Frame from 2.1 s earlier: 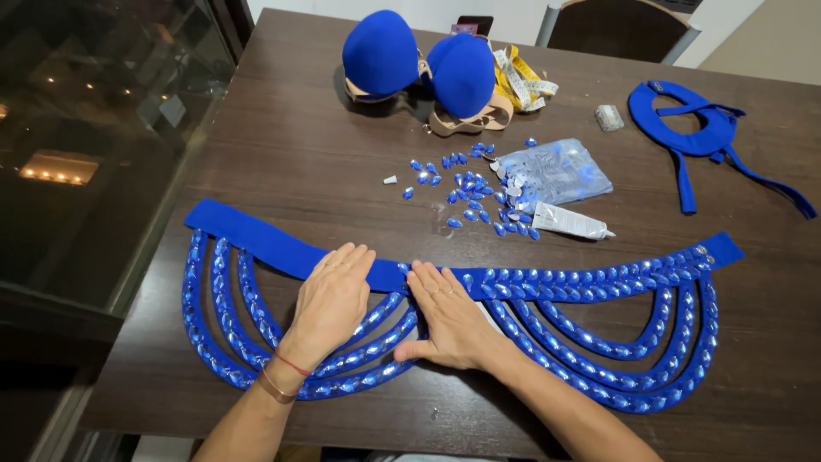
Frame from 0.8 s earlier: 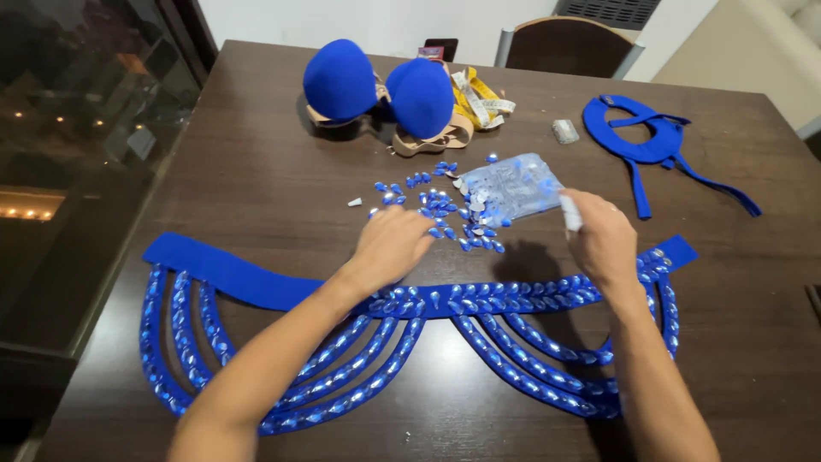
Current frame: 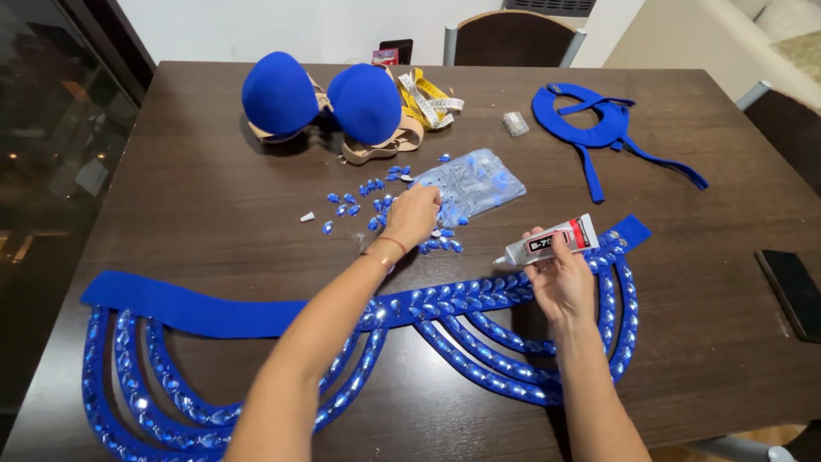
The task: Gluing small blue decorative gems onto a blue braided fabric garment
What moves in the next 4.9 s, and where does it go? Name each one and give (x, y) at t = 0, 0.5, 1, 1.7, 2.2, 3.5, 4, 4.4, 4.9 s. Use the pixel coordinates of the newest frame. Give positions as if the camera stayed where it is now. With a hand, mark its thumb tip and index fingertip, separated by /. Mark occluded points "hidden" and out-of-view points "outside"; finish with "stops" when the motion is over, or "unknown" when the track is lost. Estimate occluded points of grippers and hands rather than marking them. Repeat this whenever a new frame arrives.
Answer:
B-7000 glue tube: (552, 243) (518, 283) (491, 292) (482, 295) (441, 336) (498, 311) (489, 309) stops
blue teardrop gem: hidden hidden (428, 320) (424, 324) (384, 284) (423, 336) stops
left hand: (436, 205)/(436, 206) (413, 296)/(416, 284) (425, 328)/(430, 304) (433, 340)/(432, 306) (395, 289)/(402, 266) (427, 340)/(428, 323) stops
right hand: (561, 233)/(555, 229) (559, 227)/(540, 255) (536, 241)/(518, 265) (528, 237)/(501, 261) (438, 262)/(404, 277) (563, 257)/(532, 289) (555, 254)/(522, 290) stops

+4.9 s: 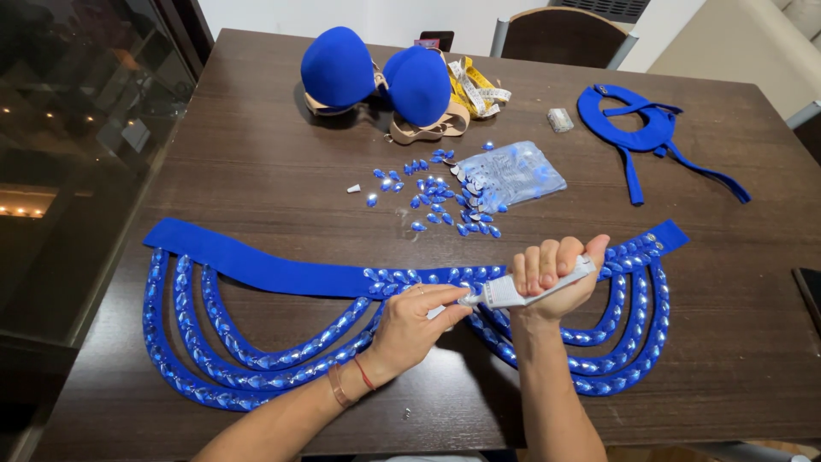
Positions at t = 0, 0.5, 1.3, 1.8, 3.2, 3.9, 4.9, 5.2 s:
B-7000 glue tube: (534, 285) (541, 280) (506, 227) (522, 233) stops
blue teardrop gem: (467, 300) (466, 300) (443, 287) (427, 270) (362, 278) hidden (358, 289) (358, 289)
left hand: (468, 306)/(469, 288) (467, 306)/(469, 288) (444, 293)/(443, 274) (429, 279)/(427, 262) (329, 281)/(327, 260) (322, 286)/(329, 276) (336, 287)/(341, 278) (357, 288)/(361, 281)
right hand: (605, 241)/(565, 273) (611, 243)/(571, 273) (494, 220)/(512, 225) (443, 281)/(445, 255) (359, 292)/(358, 278) (364, 293)/(358, 282) (369, 287)/(366, 272) (433, 269)/(433, 265)

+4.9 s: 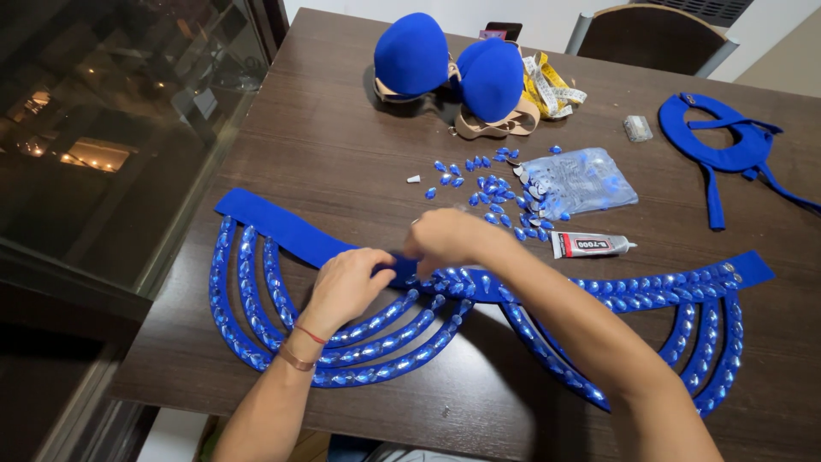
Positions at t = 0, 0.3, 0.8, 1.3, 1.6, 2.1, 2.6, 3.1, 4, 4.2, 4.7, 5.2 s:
B-7000 glue tube: (590, 245) (590, 245) (590, 245) (590, 245) (590, 245) (590, 245) (590, 245) (590, 245) (590, 245) (590, 245) (578, 243) (589, 228)
left hand: (390, 274)/(394, 266) (408, 278)/(413, 271) (409, 280)/(413, 280) (401, 272)/(406, 264) (404, 279)/(409, 276) (405, 280)/(410, 276) (407, 281)/(414, 276) (407, 280)/(414, 274) (461, 331)/(447, 274) (470, 336)/(456, 274) (488, 315)/(480, 262) (502, 316)/(495, 261)
right hand: (421, 278)/(420, 263) (491, 269)/(491, 265) (522, 300)/(516, 291) (523, 298)/(518, 289) (524, 298)/(518, 290) (522, 299)/(517, 291) (522, 300)/(516, 292) (521, 299)/(515, 291) (514, 303)/(511, 296) (513, 305)/(509, 294) (589, 260)/(577, 233) (604, 236)/(592, 224)

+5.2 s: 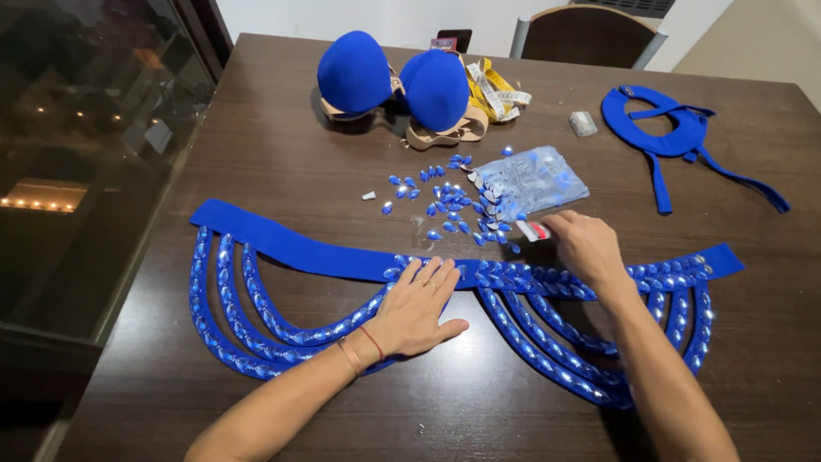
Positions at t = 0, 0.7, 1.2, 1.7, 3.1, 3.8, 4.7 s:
B-7000 glue tube: (541, 230) (576, 252) (598, 251) (630, 253) (502, 325) (534, 219) (519, 235)
blue teardrop gem: hidden hidden hidden hidden (450, 336) (462, 262) (458, 257)
left hand: (467, 327)/(456, 272) (467, 300)/(440, 248) (498, 205)/(494, 204) (471, 177)/(470, 173) (449, 345)/(451, 333) (459, 271)/(457, 252) (460, 266)/(458, 247)
right hand: (559, 234)/(546, 224) (568, 244)/(568, 237) (595, 242)/(587, 236) (628, 242)/(617, 237) (502, 320)/(485, 319) (602, 184)/(544, 194) (589, 199)/(531, 226)

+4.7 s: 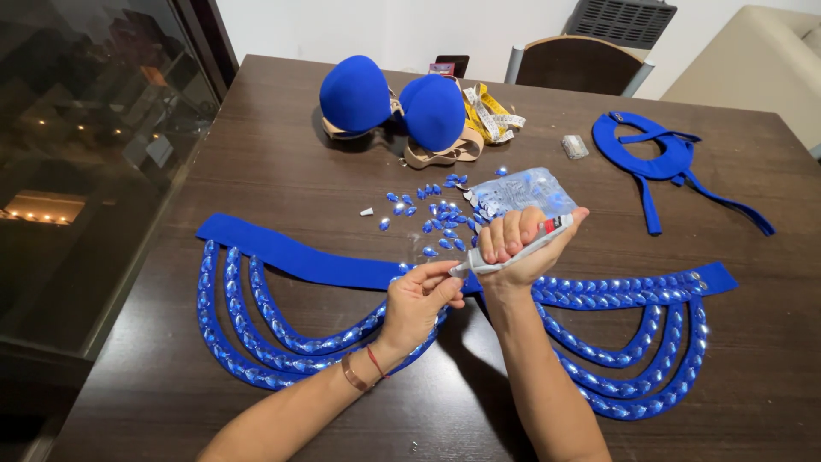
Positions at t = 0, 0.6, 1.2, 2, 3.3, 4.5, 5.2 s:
B-7000 glue tube: (516, 250) (515, 250) (516, 249) (559, 222) (574, 242) stops
blue teardrop gem: (455, 271) (452, 269) (449, 266) (447, 261) (397, 267) (388, 264) hidden
left hand: (458, 280)/(455, 261) (454, 277)/(452, 258) (454, 274)/(450, 256) (447, 268)/(445, 250) (392, 272)/(396, 266) (386, 270)/(389, 260) (390, 271)/(393, 270)
right hand: (582, 217)/(527, 241) (584, 215)/(526, 243) (587, 213)/(529, 241) (614, 187)/(559, 208) (525, 277)/(535, 243) (513, 293)/(523, 255) (510, 296)/(519, 259)

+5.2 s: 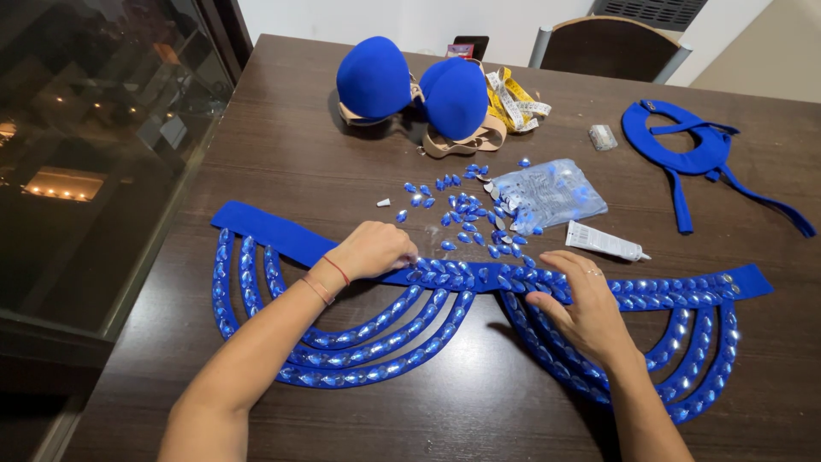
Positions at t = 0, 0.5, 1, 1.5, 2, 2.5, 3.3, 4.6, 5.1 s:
B-7000 glue tube: (604, 243) (604, 243) (604, 243) (597, 239) (627, 278) (545, 361) (617, 276) (579, 263) (587, 261)
blue teardrop gem: hidden hidden hidden hidden (497, 327) (494, 314) (490, 295) (490, 270) (490, 269)
left hand: (405, 264)/(409, 262) (405, 264)/(409, 263) (474, 202)/(472, 195) (492, 191)/(488, 184) (488, 317)/(491, 325) (494, 386)/(499, 370) (492, 300)/(488, 278) (494, 278)/(489, 261) (496, 277)/(489, 259)
right hand: (531, 296)/(543, 257) (535, 296)/(547, 257) (592, 270)/(602, 235) (611, 253)/(597, 232) (603, 276)/(590, 274) (539, 347)/(519, 344) (642, 243)/(593, 249) (635, 215)/(585, 239) (643, 215)/(590, 239)

